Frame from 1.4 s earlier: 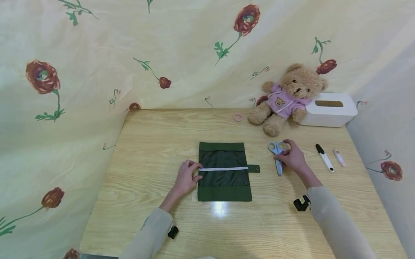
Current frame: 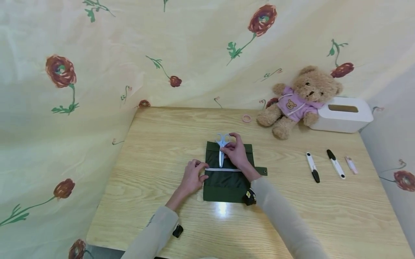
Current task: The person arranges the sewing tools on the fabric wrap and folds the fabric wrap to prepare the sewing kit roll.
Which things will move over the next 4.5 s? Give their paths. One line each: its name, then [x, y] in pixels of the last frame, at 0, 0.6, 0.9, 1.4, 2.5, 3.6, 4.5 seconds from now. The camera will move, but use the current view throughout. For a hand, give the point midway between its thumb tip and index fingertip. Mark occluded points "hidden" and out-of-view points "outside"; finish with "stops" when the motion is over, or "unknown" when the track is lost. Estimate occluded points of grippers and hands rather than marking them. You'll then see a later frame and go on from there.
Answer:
light blue scissors: [222, 150] [212, 151] [212, 153] [211, 161] [211, 166] stops
right hand: [232, 141] [220, 143] [219, 146] [219, 153] [222, 157] [323, 156] [316, 159]

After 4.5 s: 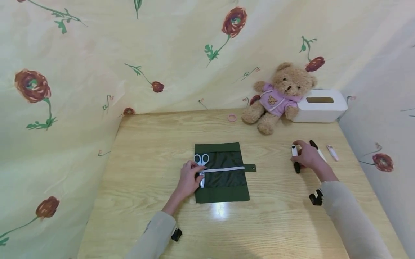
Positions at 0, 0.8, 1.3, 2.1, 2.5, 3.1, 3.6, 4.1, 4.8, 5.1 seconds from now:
white thread snips with black cap: [296, 158] [274, 154] [235, 151] [211, 155] [211, 158] [211, 166] [211, 167] [211, 171] stops
right hand: [299, 151] [279, 146] [241, 144] [217, 147] [217, 151] [217, 158] [217, 159] [217, 161] [222, 157] [248, 149]

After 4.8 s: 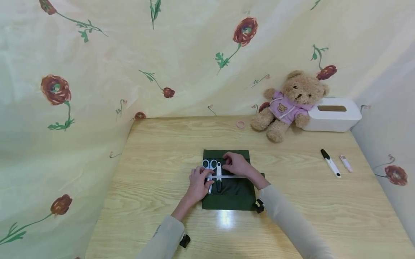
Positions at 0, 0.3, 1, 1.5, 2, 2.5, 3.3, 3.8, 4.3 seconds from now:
white thread snips with black cap: [331, 163] [331, 163] [331, 163] [331, 163] [328, 163] [327, 164] [315, 163] [291, 158] [267, 157]
left hand: [221, 177] [224, 175] [230, 176] [230, 177] [231, 176] stops
right hand: [230, 162] [257, 155] [337, 152] [338, 155] [335, 156] [331, 156] [321, 154] [300, 149] [275, 148]

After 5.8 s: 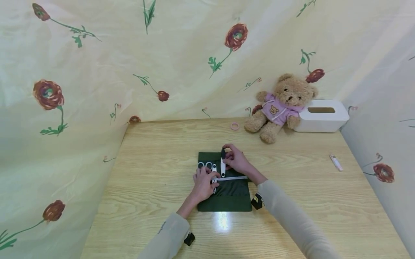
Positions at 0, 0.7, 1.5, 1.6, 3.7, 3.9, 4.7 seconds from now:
white thread snips with black cap: [223, 163] [222, 170] [223, 178] stops
small pink needle case: [336, 163] [336, 163] [336, 163] [336, 163] hidden [334, 163] [325, 165]
right hand: [230, 154] [227, 161] [228, 169] [228, 169] unknown

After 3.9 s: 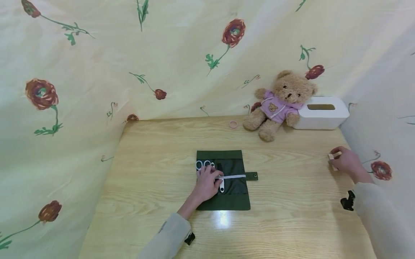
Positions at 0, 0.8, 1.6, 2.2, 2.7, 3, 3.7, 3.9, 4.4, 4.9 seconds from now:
small pink needle case: [333, 161] [324, 163] [272, 160] [233, 164] [228, 168] stops
right hand: [339, 157] [330, 157] [278, 155] [239, 160] [233, 165] stops

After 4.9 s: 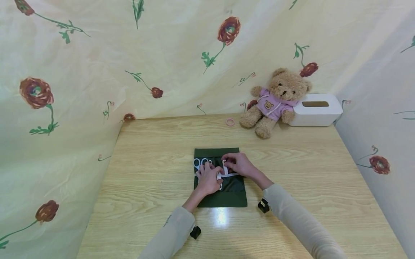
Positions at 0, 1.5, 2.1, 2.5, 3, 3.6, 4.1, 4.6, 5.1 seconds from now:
light blue scissors: [200, 170] [200, 170] [200, 170] [200, 170] [201, 179] [210, 191] [218, 195] stops
white thread snips with black cap: [210, 171] [210, 171] [210, 171] [210, 175] [210, 180] [216, 182] [220, 185] stops
small pink needle case: [225, 168] [226, 174] [227, 177] [226, 176] [227, 176] [224, 168] [220, 168] stops
left hand: [230, 178] [230, 177] [230, 177] [228, 170] [231, 159] [210, 165] [207, 179] [208, 191] [206, 189]
right hand: [230, 162] [230, 167] [231, 169] [235, 173] [225, 213] [248, 199] [255, 186] stops

